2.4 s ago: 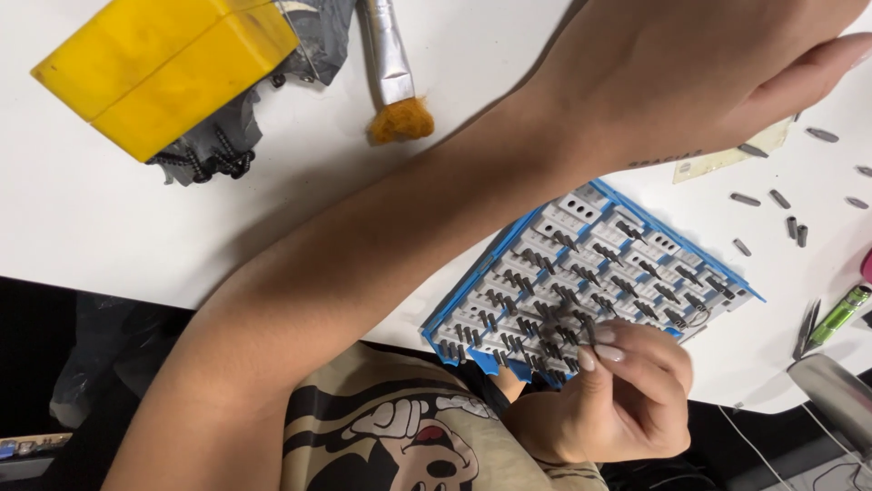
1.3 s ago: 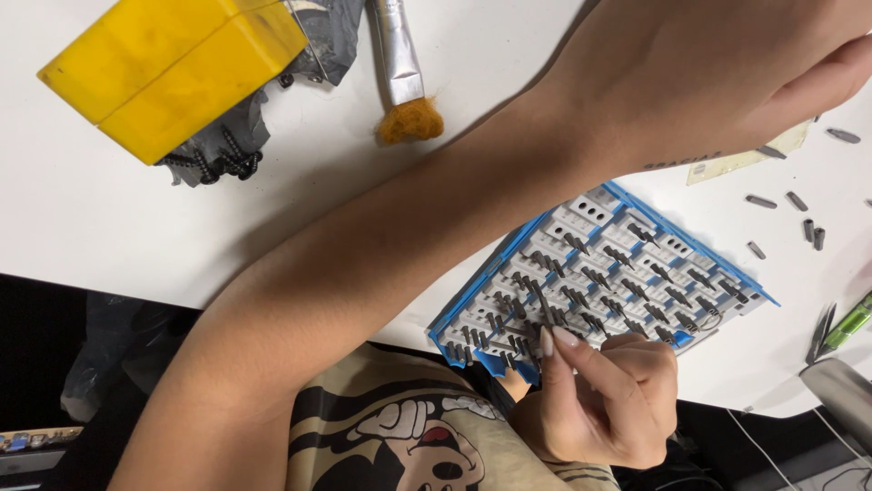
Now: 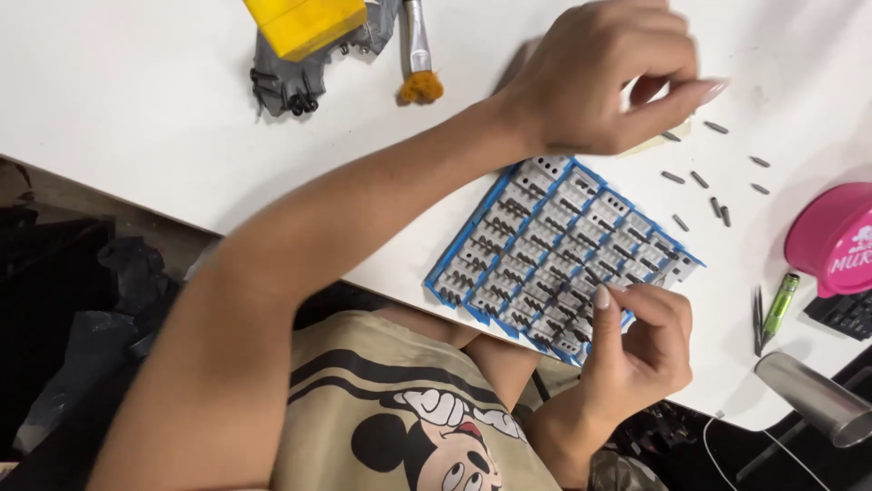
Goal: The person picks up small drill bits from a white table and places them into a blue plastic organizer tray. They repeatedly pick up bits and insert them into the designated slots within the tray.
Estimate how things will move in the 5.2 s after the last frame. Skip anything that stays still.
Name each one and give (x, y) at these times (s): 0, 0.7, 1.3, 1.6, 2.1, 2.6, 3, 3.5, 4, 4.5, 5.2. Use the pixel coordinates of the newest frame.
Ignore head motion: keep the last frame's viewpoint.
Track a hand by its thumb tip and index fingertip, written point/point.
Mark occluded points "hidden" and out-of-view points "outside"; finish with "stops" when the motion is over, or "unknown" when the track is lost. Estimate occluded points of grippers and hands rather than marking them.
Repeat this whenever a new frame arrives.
small dark metal screwdriver bit: (608, 286) (598, 212) (608, 173) (609, 170) hidden hidden hidden hidden (533, 229) (512, 232) (499, 245)
small gray metal screwdriver bit: hidden hidden hidden hidden hidden (498, 222) (501, 224) (579, 289) (609, 320) (605, 315) (603, 311)
left hand: (715, 87)/(650, 106) (599, 218)/(587, 200) (599, 174)/(592, 173) (603, 172)/(592, 173) (572, 190)/(566, 193) (555, 188)/(553, 204) (543, 190)/(537, 201) (554, 195)/(558, 201) (522, 220)/(534, 231) (503, 232)/(512, 230) (498, 233)/(504, 240)
right hand: (602, 283)/(611, 295) (607, 214)/(620, 220) (478, 304)/(509, 281) (490, 312)/(509, 272) (502, 235)/(522, 225) (501, 225)/(503, 223) (509, 227)/(508, 237) (591, 297)/(587, 289) (628, 330)/(617, 323) (623, 323)/(609, 327) (619, 319)/(608, 321)

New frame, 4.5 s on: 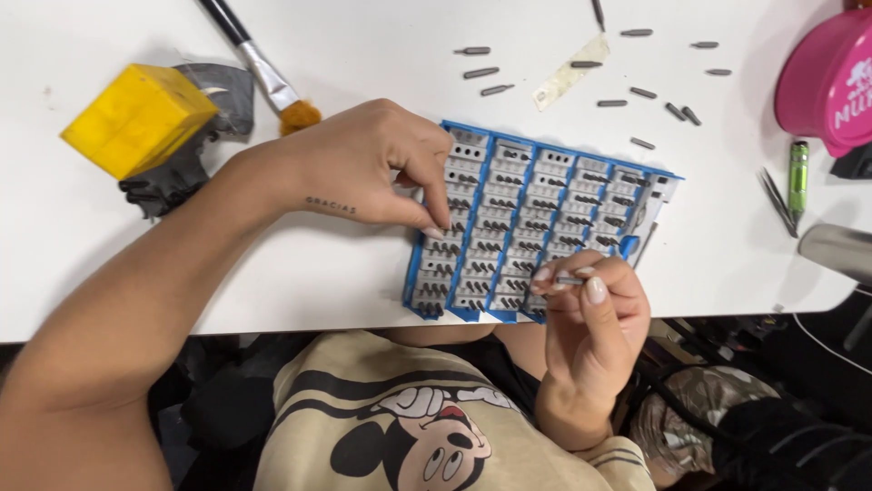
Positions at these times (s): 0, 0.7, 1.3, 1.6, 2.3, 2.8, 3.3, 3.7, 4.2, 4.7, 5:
small gray metal screwdriver bit: (570, 281) (574, 272) (569, 290) (571, 287) (570, 277) (555, 272) (539, 276) (528, 277) (515, 268) (483, 267) (458, 260)
left hand: (441, 234)/(446, 231) (441, 234)/(447, 241) (443, 234)/(438, 245) (442, 235)/(435, 242) (433, 219)/(419, 237) (417, 204)/(400, 226) (412, 209)/(410, 225) (407, 202)/(391, 221) (438, 207)/(399, 228) (434, 208)/(394, 252) (426, 266)/(397, 287)
right hand: (589, 283)/(577, 291) (592, 275)/(583, 280) (550, 290)/(586, 293) (544, 282)/(608, 288) (543, 269)/(596, 277) (532, 263)/(577, 269) (522, 268)/(551, 277) (512, 269)/(534, 275) (501, 264)/(524, 270) (478, 270)/(504, 273) (470, 288)/(482, 274)

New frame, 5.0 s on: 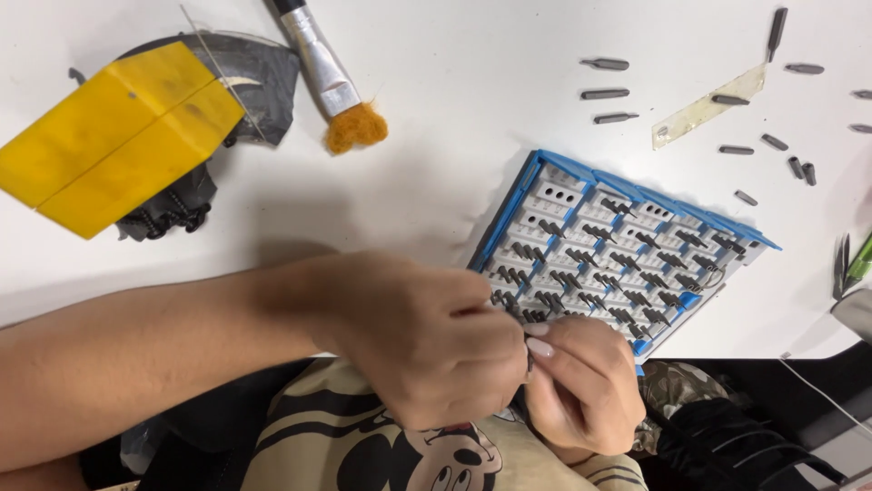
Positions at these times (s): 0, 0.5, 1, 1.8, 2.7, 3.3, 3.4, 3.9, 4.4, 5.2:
small gray metal screwdriver bit: (526, 337) (527, 351) hidden hidden hidden hidden hidden hidden hidden (577, 302)
left hand: (501, 365)/(452, 368) (514, 392)/(497, 369) (524, 278)/(480, 308) (557, 229)/(525, 222) (560, 257)/(542, 249) (558, 253)/(541, 247) (558, 256)/(541, 248) (559, 259)/(543, 250) (560, 319)/(545, 322) (568, 355)/(550, 253)
right hand: (527, 361)/(542, 345) (523, 362)/(542, 355) (544, 322)/(562, 329) (546, 294)/(561, 300) (576, 259)/(592, 241) (568, 274)/(582, 269) (568, 278)/(582, 263) (570, 280)/(573, 262) (540, 315)/(566, 293) (566, 302)/(584, 304)

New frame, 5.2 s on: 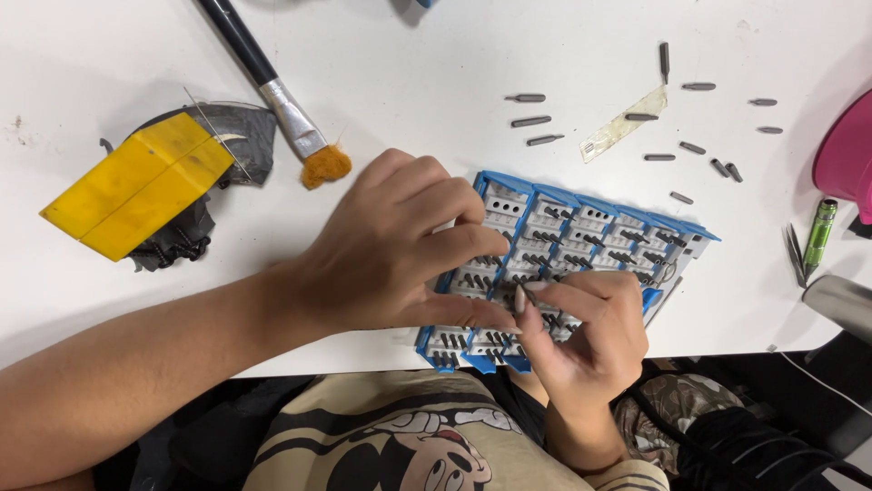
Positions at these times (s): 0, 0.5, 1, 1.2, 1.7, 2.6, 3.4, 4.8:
small gray metal screwdriver bit: (531, 295) (537, 296) (533, 276) (531, 267) (527, 247) (522, 248) hidden (548, 291)
left hand: (513, 332)/(492, 249) (509, 355)/(496, 252) (507, 309)/(518, 297) (507, 312)/(514, 301) (485, 262)/(472, 265) (481, 259)/(468, 257) (482, 260)/(467, 260) (480, 270)/(464, 272)
right hand: (521, 296)/(538, 297) (527, 294)/(542, 297) (500, 315)/(514, 305) (500, 308)/(511, 303) (540, 260)/(544, 250) (531, 258)/(540, 244) (548, 279)/(530, 257) (553, 304)/(558, 305)

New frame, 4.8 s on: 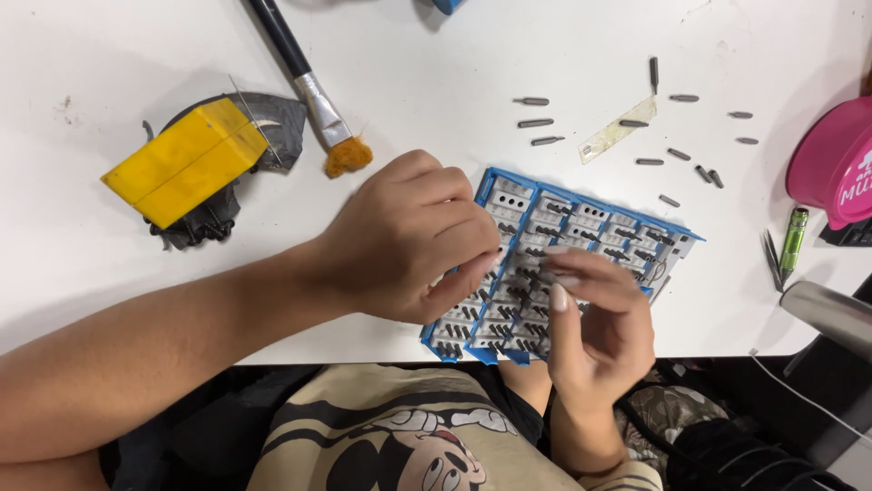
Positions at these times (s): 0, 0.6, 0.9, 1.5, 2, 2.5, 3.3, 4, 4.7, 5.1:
small gray metal screwdriver bit: (553, 276) (543, 299) (569, 310) (585, 324) (596, 344) (581, 334) (541, 294) hidden hidden hidden
left hand: (495, 250)/(478, 253) (521, 266)/(515, 263) (511, 239)/(508, 259) (502, 224)/(505, 258) (492, 214)/(498, 255) (511, 233)/(494, 256) (509, 299)/(513, 267) (500, 251)/(487, 272) (521, 272)/(519, 260) (514, 254)/(511, 252)
right hand: (559, 288)/(563, 289) (533, 308)/(561, 307) (553, 312)/(579, 313) (602, 325)/(599, 315) (611, 342)/(615, 334) (597, 341)/(600, 328) (545, 298)/(545, 297) (527, 291)/(524, 290) (525, 296)/(520, 296) (510, 295)/(503, 286)

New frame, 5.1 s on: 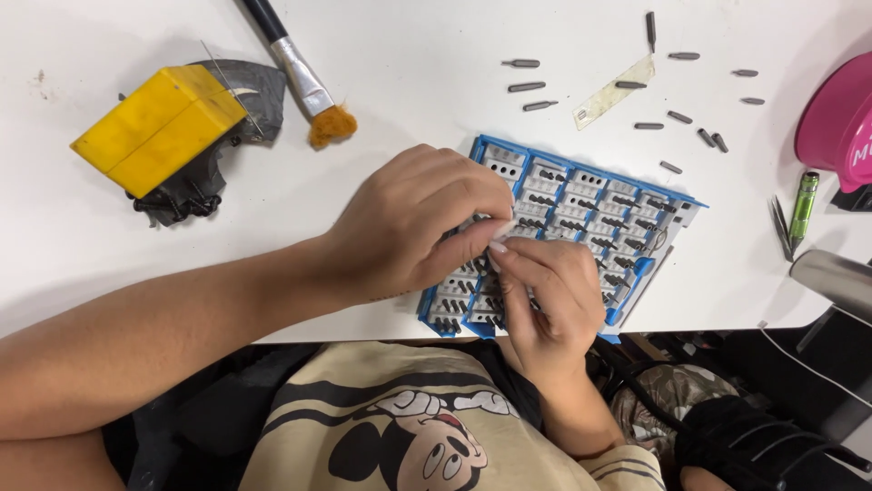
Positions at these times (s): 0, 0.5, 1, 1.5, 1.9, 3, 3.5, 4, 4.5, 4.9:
right hand: (503, 265)/(495, 256) (503, 262)/(496, 255) (497, 260)/(499, 256) (496, 257)/(494, 255) (502, 267)/(493, 252) (519, 273)/(495, 263) (504, 321)/(500, 304) (486, 348)/(470, 329) (488, 336)/(472, 312) (496, 307)/(478, 280)

